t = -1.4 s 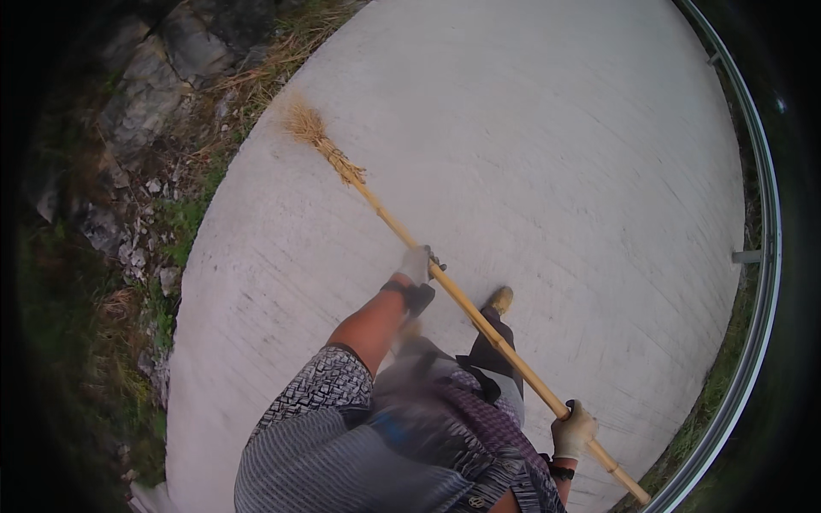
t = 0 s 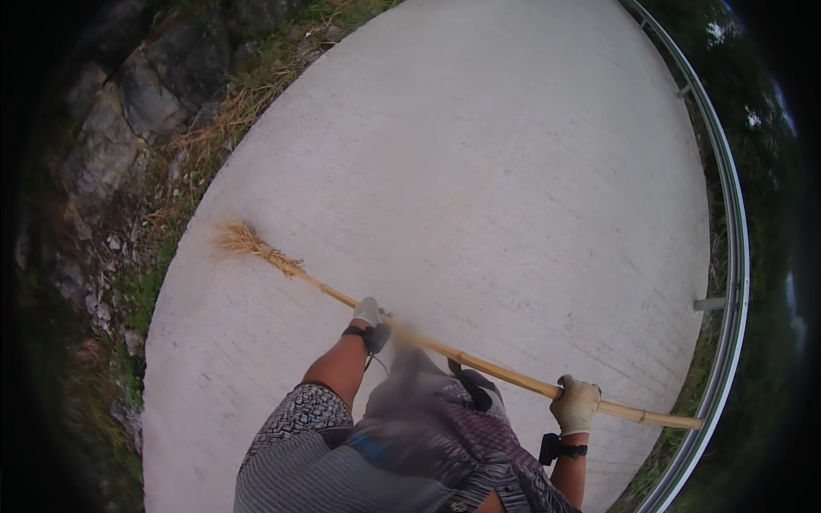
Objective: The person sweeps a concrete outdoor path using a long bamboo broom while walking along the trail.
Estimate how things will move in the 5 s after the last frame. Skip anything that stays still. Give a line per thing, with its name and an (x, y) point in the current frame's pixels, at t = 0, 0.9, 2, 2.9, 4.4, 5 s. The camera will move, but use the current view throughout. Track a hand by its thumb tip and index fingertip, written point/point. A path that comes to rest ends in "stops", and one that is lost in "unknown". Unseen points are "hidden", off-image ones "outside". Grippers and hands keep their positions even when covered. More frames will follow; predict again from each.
long bamboo broom: (436, 346) (437, 346) (452, 274) (511, 309) (558, 201) (579, 154)
left hand: (369, 302)/(369, 301) (359, 331)/(365, 331) (425, 225)/(428, 228) (387, 336)/(389, 338) (473, 173)/(474, 172) (507, 165)/(510, 167)
right hand: (562, 385)/(562, 379) (598, 344)/(599, 337) (562, 427)/(564, 425) (606, 268)/(604, 264) (635, 228)/(634, 227) (646, 137)/(642, 134)

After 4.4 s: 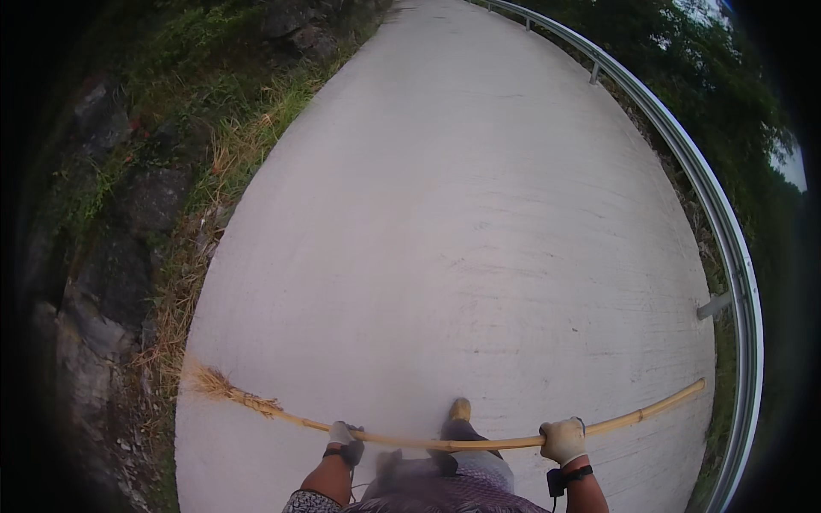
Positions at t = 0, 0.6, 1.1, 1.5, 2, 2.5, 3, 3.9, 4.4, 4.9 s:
long bamboo broom: (436, 445) (448, 382) (379, 284) (378, 278) (412, 335) (414, 325) (419, 324) (469, 294) (481, 225) (425, 162)
left hand: (347, 424)/(347, 424) (377, 409)/(381, 409) (344, 279)/(348, 279) (345, 265)/(347, 266) (339, 372)/(339, 374) (328, 393)/(331, 393) (332, 299)/(332, 301) (379, 321)/(379, 322) (432, 277)/(429, 277) (395, 168)/(397, 168)
right hand: (549, 440)/(548, 437) (551, 300)/(544, 297) (532, 283)/(527, 276) (532, 299)/(529, 298) (493, 275)/(490, 273) (460, 266)/(455, 262) (498, 323)/(498, 321) (552, 255)/(548, 253) (557, 153)/(551, 151) (539, 150)/(534, 146)

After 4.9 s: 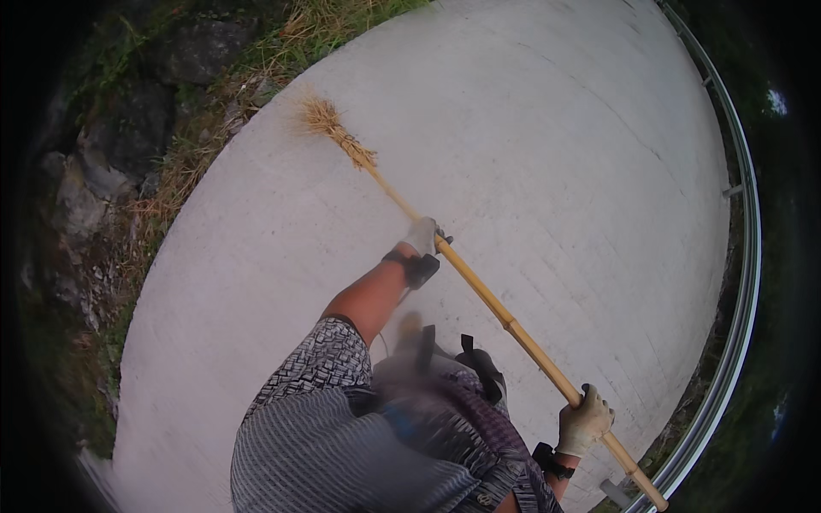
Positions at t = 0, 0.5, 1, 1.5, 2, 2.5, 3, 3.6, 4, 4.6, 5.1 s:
long bamboo broom: (467, 274) (478, 260) (528, 279) (516, 203) (503, 129) (504, 177) (506, 189) (530, 197) (545, 178) (578, 196) (611, 165)
left hand: (436, 225)/(438, 228) (430, 217)/(433, 221) (420, 296)/(417, 296) (418, 228)/(416, 229) (473, 112)/(477, 114) (454, 151)/(454, 154) (396, 213)/(400, 213) (446, 170)/(443, 171) (492, 130)/(491, 132) (492, 153)/(494, 152) (525, 164)/(524, 166)
right hand: (587, 402)/(590, 392) (598, 357)/(596, 352) (621, 254)/(617, 249) (609, 182)/(606, 178) (620, 226)/(620, 222) (617, 239)/(618, 240) (591, 166)/(588, 163) (621, 227)/(619, 224) (625, 268)/(623, 266) (658, 250)/(655, 248) (691, 169)/(687, 164)

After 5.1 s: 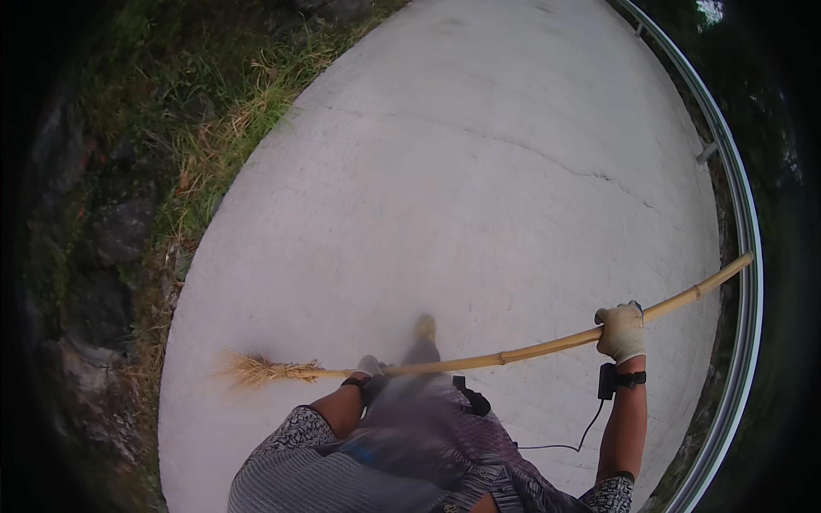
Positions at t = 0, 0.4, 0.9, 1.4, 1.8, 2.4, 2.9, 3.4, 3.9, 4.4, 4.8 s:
long bamboo broom: (468, 363) (468, 279) (466, 241) (518, 243) (510, 182) (495, 117) (477, 157) (476, 166) (500, 161) (503, 129) (487, 156)
left hand: (379, 360)/(380, 361) (418, 253)/(419, 255) (422, 215)/(425, 216) (417, 275)/(418, 273) (442, 227)/(440, 229) (471, 108)/(473, 109) (429, 148)/(434, 150) (368, 219)/(374, 221) (414, 163)/(415, 166) (459, 103)/(458, 104) (413, 139)/(415, 143)
right hand: (609, 336)/(604, 328) (633, 334)/(630, 326) (607, 318)/(607, 316) (612, 200)/(608, 197) (598, 131)/(593, 128) (622, 176)/(620, 172) (606, 179)/(609, 175) (550, 118)/(548, 117) (600, 157)/(599, 155) (600, 200)/(602, 200) (595, 192)/(596, 190)

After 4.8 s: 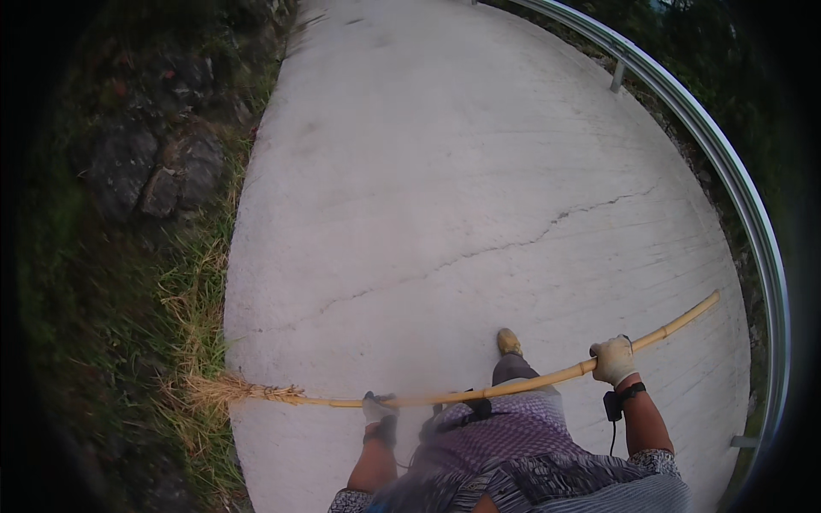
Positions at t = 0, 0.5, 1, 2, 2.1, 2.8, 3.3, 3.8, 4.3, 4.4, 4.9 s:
long bamboo broom: (462, 396) (485, 392) (516, 382) (541, 319) (541, 313) (463, 213) (468, 192) (479, 158) (438, 125) (417, 120) (401, 125)
left hand: (368, 393)/(374, 400) (413, 442)/(406, 447) (419, 371)/(423, 376) (438, 370)/(441, 371) (438, 368)/(441, 369) (400, 228)/(403, 229) (404, 217)/(406, 218) (423, 246)/(425, 246) (398, 166)/(399, 171) (375, 152)/(379, 155) (364, 147)/(366, 148)
right hand: (600, 366)/(598, 360) (565, 318)/(561, 312) (648, 359)/(645, 351) (639, 234)/(634, 229) (634, 224)/(629, 220) (610, 172)/(606, 168) (584, 150)/(582, 148) (514, 84)/(509, 84) (504, 63)/(501, 63) (498, 64)/(495, 64) (498, 81)/(497, 80)

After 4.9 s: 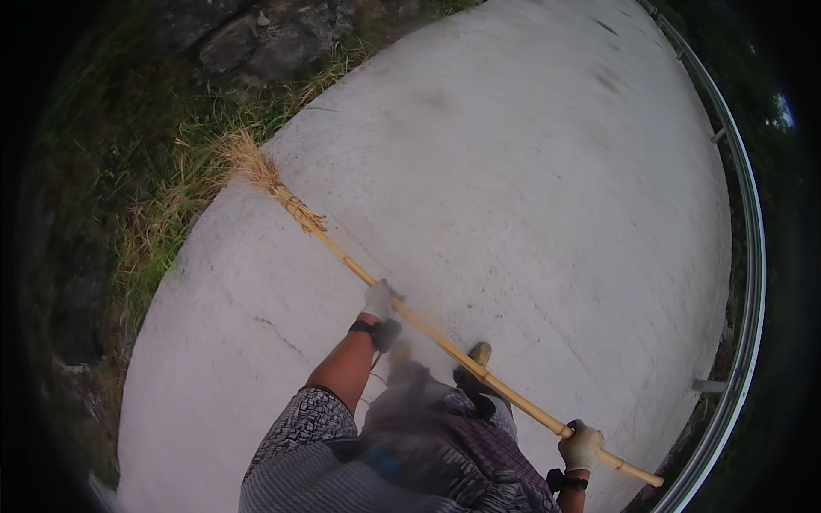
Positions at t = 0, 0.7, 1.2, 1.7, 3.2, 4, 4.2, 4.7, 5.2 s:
long bamboo broom: (431, 332) (426, 371) (427, 326) (431, 317) (474, 361) (558, 319) (567, 287) (563, 208) (577, 201)
left hand: (385, 280)/(387, 283) (343, 356)/(342, 356) (400, 268)/(405, 271) (411, 271)/(414, 275) (419, 267)/(418, 272) (453, 293)/(454, 297) (478, 272)/(472, 276) (503, 165)/(505, 166) (508, 175)/(510, 179)
right hand: (571, 434)/(572, 432) (548, 364)/(545, 359) (542, 447)/(543, 442) (544, 467)/(545, 464) (550, 456)/(551, 451) (664, 326)/(662, 321) (678, 304)/(676, 297) (659, 289)/(659, 285) (670, 243)/(668, 240)

